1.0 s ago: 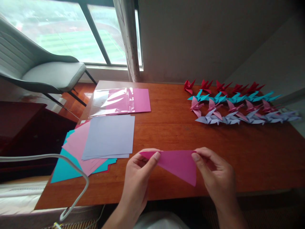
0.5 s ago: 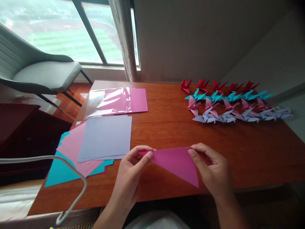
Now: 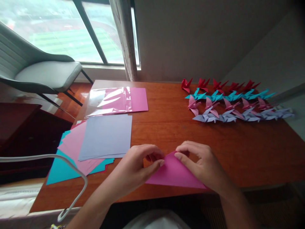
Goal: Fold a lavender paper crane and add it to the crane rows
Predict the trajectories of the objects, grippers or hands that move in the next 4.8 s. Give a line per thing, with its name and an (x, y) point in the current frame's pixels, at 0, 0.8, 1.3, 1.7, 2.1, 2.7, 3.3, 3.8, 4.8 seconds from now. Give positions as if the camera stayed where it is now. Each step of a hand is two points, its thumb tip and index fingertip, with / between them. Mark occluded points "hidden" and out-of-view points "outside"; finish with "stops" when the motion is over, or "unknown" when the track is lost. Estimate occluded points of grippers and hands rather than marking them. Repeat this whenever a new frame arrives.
magenta origami paper sheet: (174, 173) (170, 160) (168, 150) (166, 143) (166, 143) (166, 144) (166, 143) (165, 143) (167, 136)
left hand: (163, 161)/(165, 163) (167, 146)/(168, 151) (165, 139)/(166, 142) (159, 130)/(162, 133) (160, 131)/(160, 134) (161, 131)/(164, 130) (160, 134)/(165, 133) (160, 133)/(163, 134) (165, 147)/(167, 142)
right hand: (176, 153)/(177, 159) (175, 146)/(174, 149) (173, 137)/(172, 141) (169, 132)/(168, 134) (168, 133)/(168, 135) (167, 132)/(168, 133) (167, 132)/(166, 134) (167, 132)/(166, 134) (169, 142)/(168, 142)

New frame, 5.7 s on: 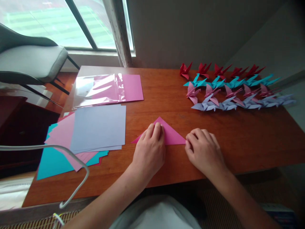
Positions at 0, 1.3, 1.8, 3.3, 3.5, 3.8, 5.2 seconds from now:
magenta origami paper sheet: (167, 134) (157, 134) (158, 132) (159, 133) (159, 134) (163, 132) (162, 130)
left hand: (162, 142)/(164, 130) (129, 152)/(138, 133) (175, 173)/(168, 146) (171, 174)/(163, 145) (155, 173)/(150, 147) (142, 171)/(132, 147) (168, 165)/(161, 141)
right hand: (190, 141)/(188, 143) (168, 133)/(168, 134) (167, 135)/(169, 135) (181, 139)/(186, 139) (182, 139)/(186, 139) (184, 139)/(187, 139) (184, 138)/(186, 138)

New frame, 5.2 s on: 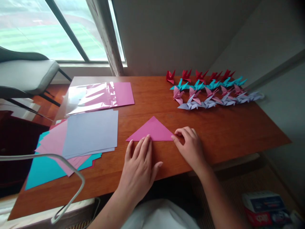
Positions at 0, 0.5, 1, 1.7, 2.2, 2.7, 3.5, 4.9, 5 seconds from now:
magenta origami paper sheet: (153, 130) (154, 130) (155, 129) (152, 138) (152, 142) (152, 139) (154, 133) (156, 147) (156, 149)
left hand: (160, 161)/(152, 140) (158, 161)/(152, 140) (138, 144)/(146, 136) (142, 141)/(142, 130) (135, 141)/(134, 125) (133, 143)/(137, 142) (136, 145)/(141, 146) (151, 136)/(153, 127) (149, 137)/(152, 126)
right hand: (174, 136)/(176, 136) (169, 137)/(168, 133) (171, 148)/(168, 150) (177, 146)/(165, 137) (173, 143)/(165, 140) (176, 144)/(170, 143) (178, 141)/(177, 141) (178, 159)/(172, 163) (178, 159)/(173, 163)

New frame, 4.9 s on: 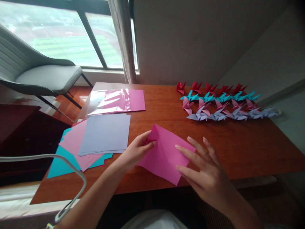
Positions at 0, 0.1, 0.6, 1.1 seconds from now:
left hand: (161, 142)/(163, 134) (159, 143)/(161, 133) (164, 147)/(167, 140) (163, 146)/(161, 151)
right hand: (186, 168)/(180, 172) (186, 168)/(181, 171) (182, 154)/(179, 156) (174, 151)/(174, 157)

